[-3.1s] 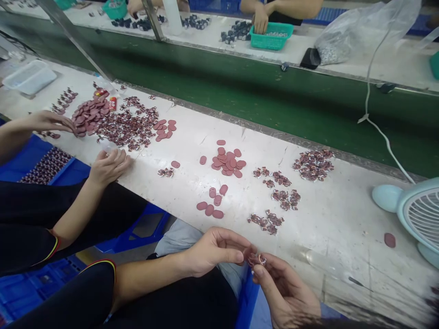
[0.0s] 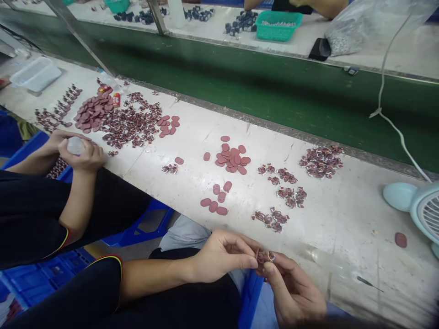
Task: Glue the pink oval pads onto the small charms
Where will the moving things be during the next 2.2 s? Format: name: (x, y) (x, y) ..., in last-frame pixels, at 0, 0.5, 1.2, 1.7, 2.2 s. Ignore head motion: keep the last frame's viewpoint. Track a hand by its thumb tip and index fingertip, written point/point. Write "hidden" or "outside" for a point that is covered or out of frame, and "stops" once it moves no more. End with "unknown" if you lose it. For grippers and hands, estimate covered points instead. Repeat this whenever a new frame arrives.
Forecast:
pink oval pad: (227, 186) (230, 184) (232, 192) (238, 214) (255, 249)
small red and silver charm: (268, 259) (284, 276) (295, 290) (294, 290) hidden
left hand: (262, 271)/(256, 265) (226, 191)/(227, 197) (229, 194)/(234, 191) (228, 215)/(232, 210) (247, 247)/(250, 241)

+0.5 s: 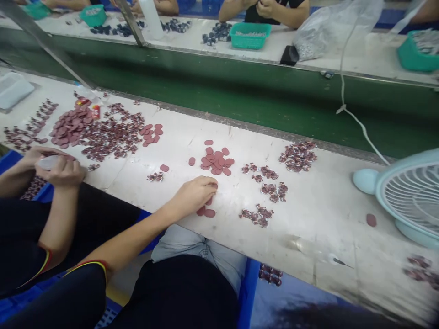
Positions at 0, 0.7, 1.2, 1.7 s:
pink oval pad: (214, 186) (215, 193) (218, 212) (237, 245)
small red and silver charm: (274, 268) (289, 280) (288, 281) hidden
left hand: (213, 192)/(214, 199) (214, 195)/(219, 192) (212, 215)/(217, 210) (232, 244)/(237, 238)

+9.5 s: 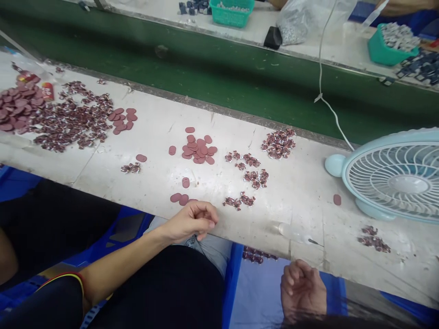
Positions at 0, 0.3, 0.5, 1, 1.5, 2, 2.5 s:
small red and silver charm: hidden hidden (273, 261) (269, 259) (264, 258) (265, 256) hidden
left hand: (218, 226)/(213, 223) (209, 223)/(219, 214) (208, 222)/(218, 214) (206, 216)/(214, 208) stops
right hand: (309, 264)/(295, 268) (295, 261)/(289, 274) (267, 254)/(273, 260) (262, 254)/(265, 258) (256, 252)/(259, 258) (255, 251)/(258, 258) (324, 280)/(301, 285)

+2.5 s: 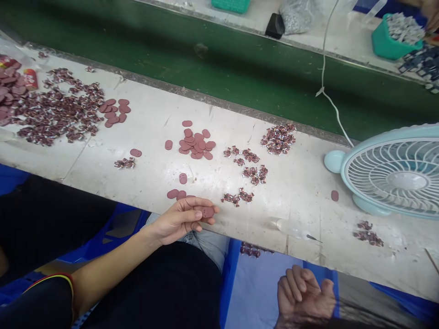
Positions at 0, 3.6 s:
pink oval pad: (207, 212) (218, 230)
left hand: (205, 214)/(212, 205) (213, 244)/(224, 223)
right hand: (319, 272)/(297, 278) (226, 244)/(227, 235)

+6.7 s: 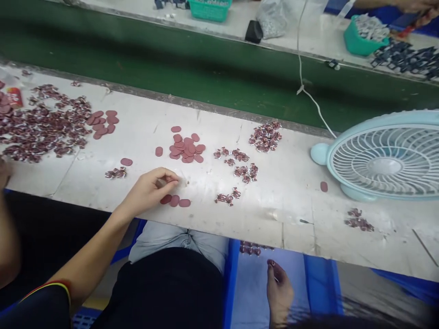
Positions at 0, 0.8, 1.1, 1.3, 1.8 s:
pink oval pad: (171, 182) (168, 184) (187, 209) stops
small red and silver charm: (272, 263) (274, 260) (281, 250) (263, 256) (260, 254)
left hand: (179, 182)/(176, 182) (167, 185)/(174, 177) (184, 207)/(192, 202) (186, 211)/(194, 206) (189, 211)/(195, 205)
right hand: (269, 260)/(270, 263) (267, 252)/(271, 257) (277, 252)/(275, 259) (260, 252)/(261, 257) (253, 251)/(256, 254)

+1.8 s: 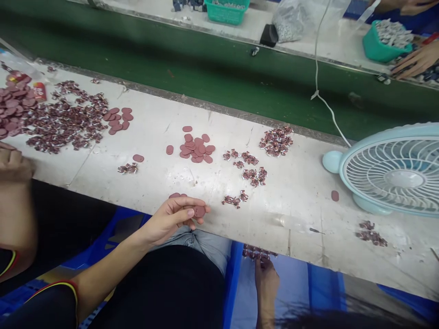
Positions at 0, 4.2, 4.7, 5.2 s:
pink oval pad: (199, 211) (219, 226) (216, 224) (216, 222)
small red and silver charm: hidden (237, 194) (242, 194) (237, 207)
left hand: (198, 211)/(204, 206) (217, 228)/(227, 220) (214, 224)/(223, 218) (214, 222)/(221, 217)
right hand: (256, 256)/(259, 259) (246, 228)/(249, 221) (241, 193)/(246, 198) (252, 210)/(254, 207)

